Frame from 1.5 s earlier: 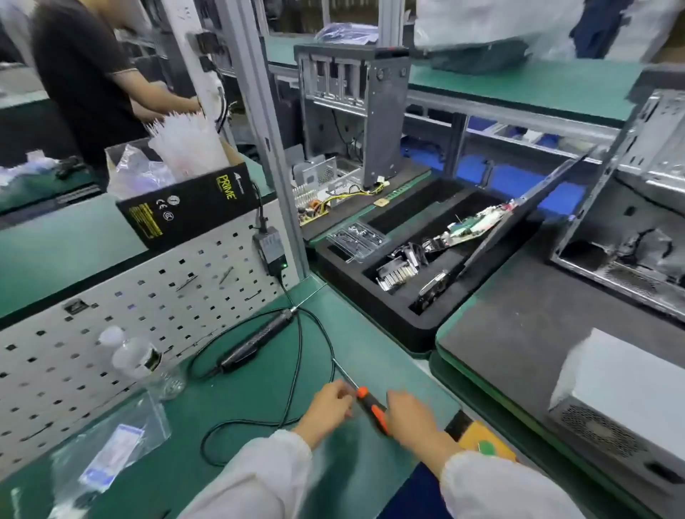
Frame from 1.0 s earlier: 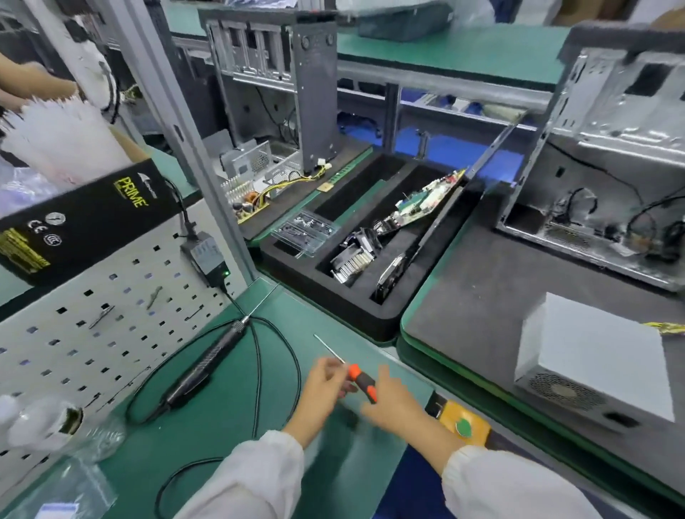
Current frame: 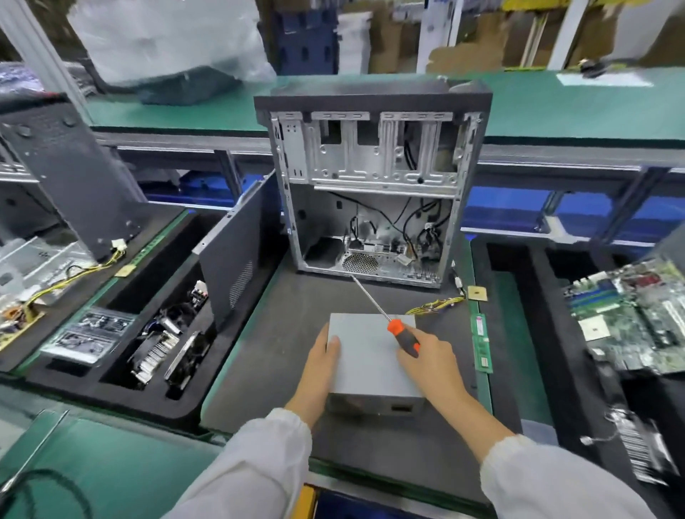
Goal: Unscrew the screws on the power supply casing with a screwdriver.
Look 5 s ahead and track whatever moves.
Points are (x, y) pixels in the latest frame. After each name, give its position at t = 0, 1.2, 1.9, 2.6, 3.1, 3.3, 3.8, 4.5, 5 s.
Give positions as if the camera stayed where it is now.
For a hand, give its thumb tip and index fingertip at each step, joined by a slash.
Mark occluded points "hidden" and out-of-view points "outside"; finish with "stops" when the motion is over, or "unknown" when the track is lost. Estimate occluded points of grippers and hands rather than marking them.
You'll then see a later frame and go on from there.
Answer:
orange and black screwdriver: (397, 327) (367, 267) (366, 266) (360, 266) (362, 267) (357, 265) (357, 265) (351, 259) (354, 257)
left hand: (338, 335)/(342, 320) (344, 314)/(355, 300) (346, 315)/(356, 301) (346, 314)/(356, 298) (348, 314)/(356, 302) (349, 314)/(357, 300) (359, 267)/(365, 257) (366, 266)/(371, 252) (373, 265)/(378, 253)
right hand: (403, 344)/(395, 319) (356, 252)/(375, 245) (356, 252)/(373, 240) (354, 254)/(362, 241) (351, 255)/(364, 241) (342, 246)/(364, 236) (332, 245)/(355, 227) (352, 237)/(344, 235) (349, 249)/(337, 230)

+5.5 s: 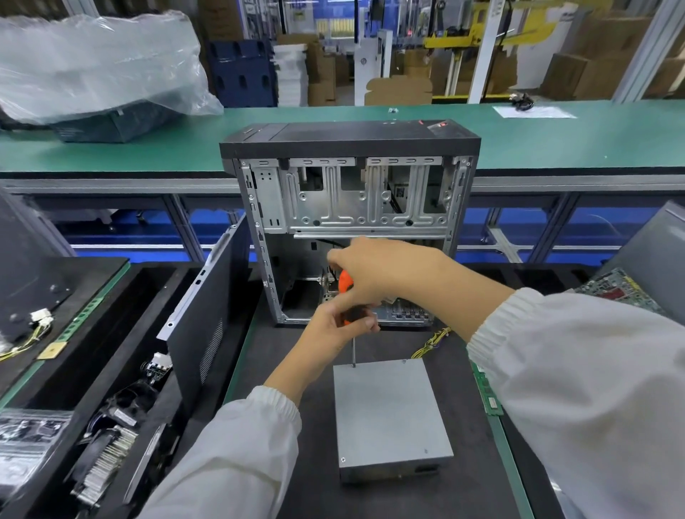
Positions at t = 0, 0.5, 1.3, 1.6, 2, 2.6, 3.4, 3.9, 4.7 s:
orange and black screwdriver: (351, 315) (356, 315) (349, 315) (358, 316) (354, 314) (355, 314) (377, 308) (418, 310) (424, 314)
left hand: (373, 319)/(375, 307) (375, 320)/(376, 308) (378, 317)/(379, 320) (380, 317)/(382, 315) (379, 318)/(379, 317) (378, 316)/(383, 302) (367, 360)/(368, 347) (362, 339)/(383, 336) (400, 355)/(411, 353)
right hand: (331, 304)/(345, 276) (319, 282)/(352, 268) (318, 316)/(349, 288) (338, 309)/(333, 283) (352, 310)/(325, 287) (335, 289)/(356, 275) (374, 280)/(375, 271) (414, 281)/(418, 273) (419, 286)/(424, 279)

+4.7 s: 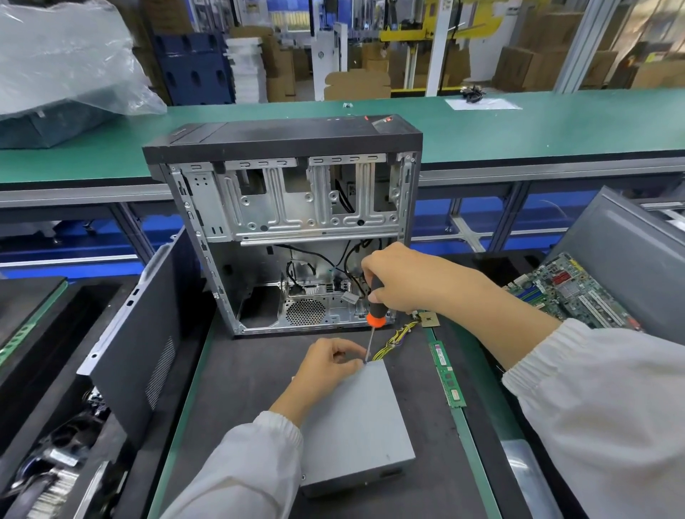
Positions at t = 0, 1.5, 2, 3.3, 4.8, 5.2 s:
left hand: (360, 359)/(370, 356) (386, 320)/(389, 313) (385, 323)/(385, 315) (386, 325)/(388, 317) (386, 321)/(384, 317) (364, 368)/(365, 354)
right hand: (369, 289)/(374, 281) (346, 289)/(371, 272) (359, 287)/(364, 277) (366, 286)/(362, 274) (350, 304)/(359, 276) (375, 291)/(352, 287)

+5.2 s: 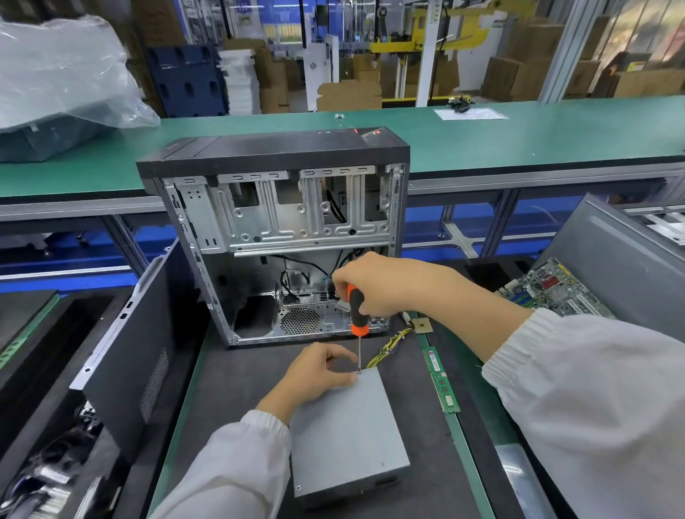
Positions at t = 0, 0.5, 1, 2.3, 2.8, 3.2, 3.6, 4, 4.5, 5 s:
orange and black screwdriver: (360, 325) (363, 314) (392, 371) (411, 442) (396, 452) (407, 428) (392, 423) (392, 434) stops
left hand: (358, 376)/(359, 361) (341, 362)/(339, 366) (325, 401)/(336, 404) (382, 453)/(382, 450) (380, 450)/(382, 451) (398, 463)/(406, 440) (401, 443)/(405, 440) (406, 440)/(410, 441) (405, 435)/(409, 433) (407, 439)/(400, 436)
right hand: (367, 299)/(344, 296) (364, 292)/(359, 280) (373, 348)/(397, 332) (385, 396)/(428, 394) (354, 410)/(394, 407) (422, 407)/(383, 405) (367, 390)/(386, 382) (341, 405)/(400, 386) (356, 393)/(393, 381) (378, 412)/(380, 394)

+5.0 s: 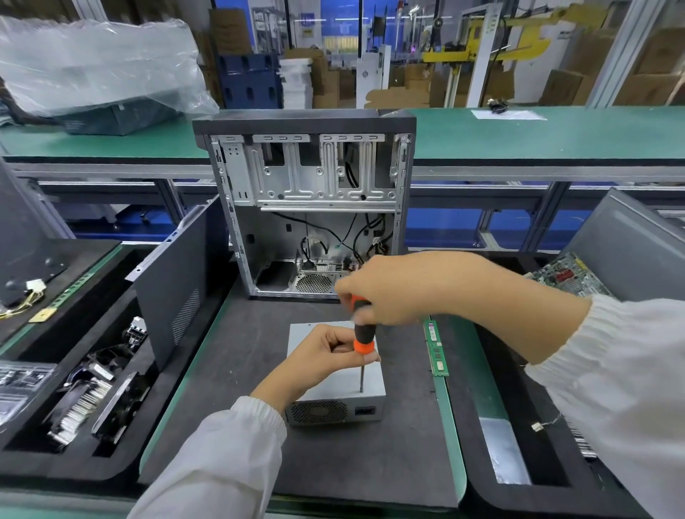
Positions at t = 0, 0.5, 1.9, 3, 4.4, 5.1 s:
orange and black screwdriver: (364, 342) (360, 342) (367, 344) (345, 319) (268, 354) (275, 344)
left hand: (378, 356)/(375, 359) (375, 356)/(370, 364) (377, 356)/(371, 357) (298, 358)/(300, 368) (290, 382)/(297, 370) (292, 352)/(296, 352)
right hand: (350, 316)/(356, 307) (361, 338)/(337, 309) (340, 337)/(367, 295) (354, 296)/(341, 289) (275, 324)/(236, 337) (234, 327)/(271, 295)

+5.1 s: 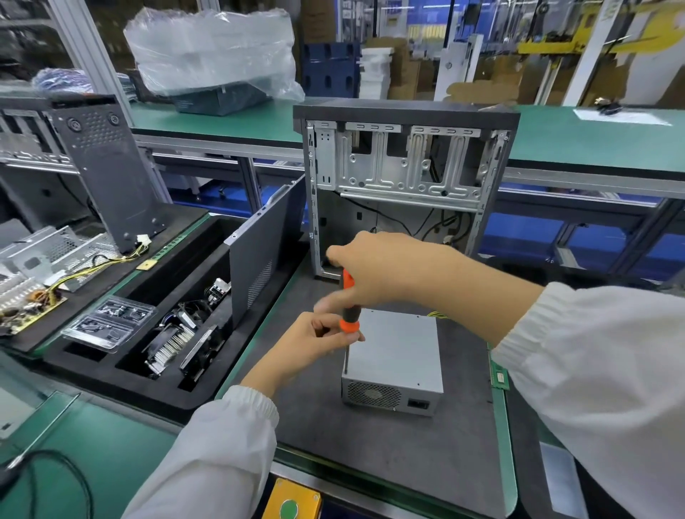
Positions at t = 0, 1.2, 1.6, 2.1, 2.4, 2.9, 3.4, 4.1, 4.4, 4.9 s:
orange and black screwdriver: (349, 322) (343, 319) (341, 320) (354, 323) (351, 320) (354, 308) (364, 277) (446, 315) (450, 342) (452, 300)
grey metal power supply cover: (393, 348) (393, 348) (393, 348) (393, 348) (393, 348) (393, 348) (393, 348) (393, 348) (394, 348) (396, 318)
left hand: (361, 333)/(365, 334) (363, 333)/(366, 336) (363, 333)/(370, 325) (366, 337)/(370, 336) (365, 333)/(358, 340) (344, 368)/(350, 353) (344, 337)/(345, 355) (344, 350)/(353, 334) (347, 356)/(352, 325) (343, 336)/(363, 321)
right hand: (318, 299)/(352, 276) (313, 305)/(330, 275) (316, 302)/(337, 269) (326, 290)/(356, 275) (332, 310)/(338, 275) (360, 283)/(351, 280) (367, 252)/(368, 249) (441, 350)/(448, 347) (433, 352)/(438, 366) (433, 309)/(436, 325)

